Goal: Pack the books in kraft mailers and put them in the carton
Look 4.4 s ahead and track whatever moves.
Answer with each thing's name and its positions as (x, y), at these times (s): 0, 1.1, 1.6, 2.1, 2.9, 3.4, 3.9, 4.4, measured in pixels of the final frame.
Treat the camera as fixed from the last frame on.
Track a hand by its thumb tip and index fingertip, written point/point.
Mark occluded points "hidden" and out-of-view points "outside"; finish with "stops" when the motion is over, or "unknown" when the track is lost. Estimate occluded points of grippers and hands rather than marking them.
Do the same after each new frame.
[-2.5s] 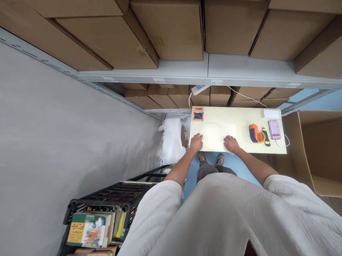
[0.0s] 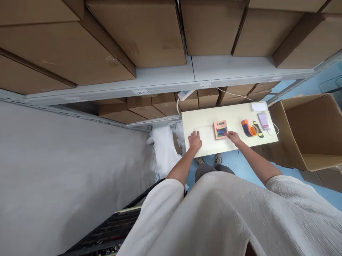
small orange book: (221, 129) (217, 133) (216, 134) (216, 135) (215, 133) (214, 134) (206, 132) (204, 137)
left hand: (200, 140)/(199, 131) (220, 146)/(222, 137) (220, 146)/(223, 137) (216, 145)/(216, 136) (212, 145)/(216, 139) (219, 140)/(215, 138) (206, 139)/(207, 138) (199, 142)/(198, 137)
right hand: (225, 133)/(227, 136) (229, 137)/(229, 136) (228, 138)/(229, 137) (223, 138)/(224, 135) (220, 140)/(218, 136) (219, 132)/(219, 136) (210, 131)/(209, 137) (204, 139)/(204, 141)

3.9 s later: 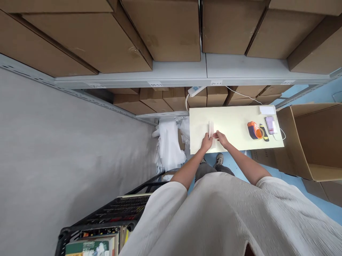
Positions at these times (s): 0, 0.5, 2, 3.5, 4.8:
small orange book: (211, 130) (208, 134) (222, 132) stops
translucent wrapping sheet: (209, 130) (207, 133) (219, 131) stops
black and yellow utility knife: (264, 132) (264, 132) (264, 132) (248, 127) (209, 132)
left hand: (211, 137)/(211, 136) (203, 139)/(202, 135) (231, 138)/(232, 135) (224, 138)/(226, 135) (197, 145)/(200, 139)
right hand: (216, 129)/(213, 136) (209, 136)/(208, 138) (253, 132)/(251, 130) (244, 132)/(243, 131) (210, 134)/(212, 136)

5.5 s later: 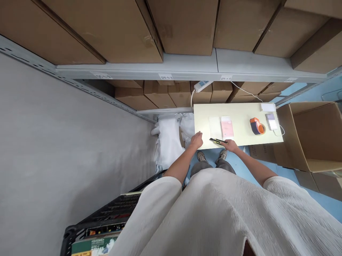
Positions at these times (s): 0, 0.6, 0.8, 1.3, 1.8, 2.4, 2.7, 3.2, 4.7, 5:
small orange book: (227, 129) (227, 129) (227, 129) (227, 129) (227, 129) (227, 129) (226, 128) (227, 128) (214, 128) (214, 127)
translucent wrapping sheet: (224, 128) (224, 128) (224, 128) (224, 128) (224, 128) (224, 128) (225, 127) (224, 128) (214, 128) (214, 128)
black and yellow utility knife: (218, 142) (238, 126) (247, 122) (281, 80) (273, 66) (279, 66) stops
left hand: (200, 140)/(202, 133) (201, 138)/(202, 135) (201, 137)/(201, 134) (206, 135)/(204, 133) (209, 136)/(207, 133) (209, 137)/(208, 133) (208, 139)/(207, 131) (201, 140)/(198, 131) unknown
right hand: (220, 142)/(224, 146) (239, 128)/(240, 133) (248, 124)/(248, 127) (283, 84)/(279, 80) (276, 73)/(273, 68) (241, 116)/(237, 114) (229, 131)/(231, 126) (226, 132)/(232, 128) (221, 131)/(220, 129) (220, 131)/(221, 128)

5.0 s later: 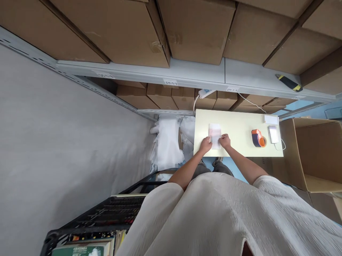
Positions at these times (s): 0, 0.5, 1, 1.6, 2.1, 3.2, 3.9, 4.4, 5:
small orange book: (215, 135) (206, 123) (202, 121) (202, 123) (207, 122) stops
translucent wrapping sheet: (215, 136) (206, 124) (202, 122) (202, 123) (207, 122) stops
left hand: (210, 143)/(211, 137) (204, 136)/(205, 128) (202, 137)/(203, 129) (207, 138)/(207, 129) (211, 140)/(209, 131) (194, 241)/(185, 233) outside outside outside
right hand: (220, 140)/(222, 136) (211, 129)/(214, 126) (208, 125)/(209, 122) (216, 131)/(216, 132) (223, 135)/(222, 136) (198, 221)/(197, 219) outside outside outside

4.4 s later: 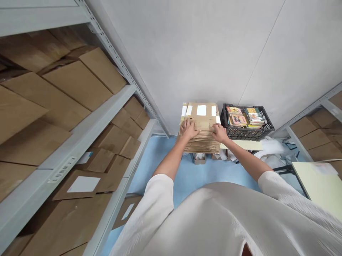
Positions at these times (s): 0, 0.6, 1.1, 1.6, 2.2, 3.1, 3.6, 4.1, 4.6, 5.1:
kraft mailer box with white labels: (201, 115) (204, 117) (203, 115) (238, 113) (323, 159) outside (339, 192) (326, 190) stops
left hand: (200, 130)/(195, 122) (197, 134)/(201, 126) (197, 129)/(200, 121) (231, 127)/(235, 119) (311, 162)/(311, 164) (327, 183)/(327, 185) (325, 182)/(325, 185) (318, 186)/(315, 186) (315, 191)/(313, 188) (319, 189)/(318, 186)
right hand: (213, 133)/(212, 127) (215, 133)/(212, 127) (216, 127)/(214, 125) (253, 129)/(250, 127) (338, 181)/(333, 176) outside/(341, 206) outside outside (340, 201)/(341, 198) (338, 202)/(341, 201)

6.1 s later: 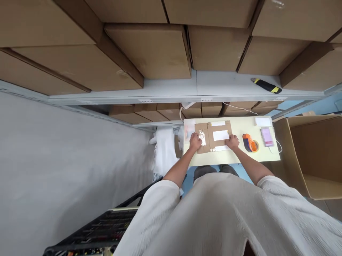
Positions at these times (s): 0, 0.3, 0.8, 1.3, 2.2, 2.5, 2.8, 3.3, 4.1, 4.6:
kraft mailer box with white labels: (213, 137) (213, 137) (217, 132) (222, 131) (221, 133) (222, 135) stops
left hand: (199, 139)/(199, 135) (200, 140)/(198, 134) (201, 132)/(200, 130) (206, 124)/(205, 120) (210, 137)/(204, 120) (211, 133)/(207, 121) (210, 134)/(210, 126) (214, 137)/(212, 128) (220, 140)/(219, 132) (223, 142)/(224, 135)
right hand: (227, 140)/(228, 137) (227, 139)/(229, 135) (233, 129)/(236, 128) (245, 125)/(236, 126) (236, 132)/(235, 121) (235, 133)/(235, 127) (232, 139)/(233, 132) (234, 138)/(234, 131) (232, 139)/(231, 131) (247, 143)/(247, 139)

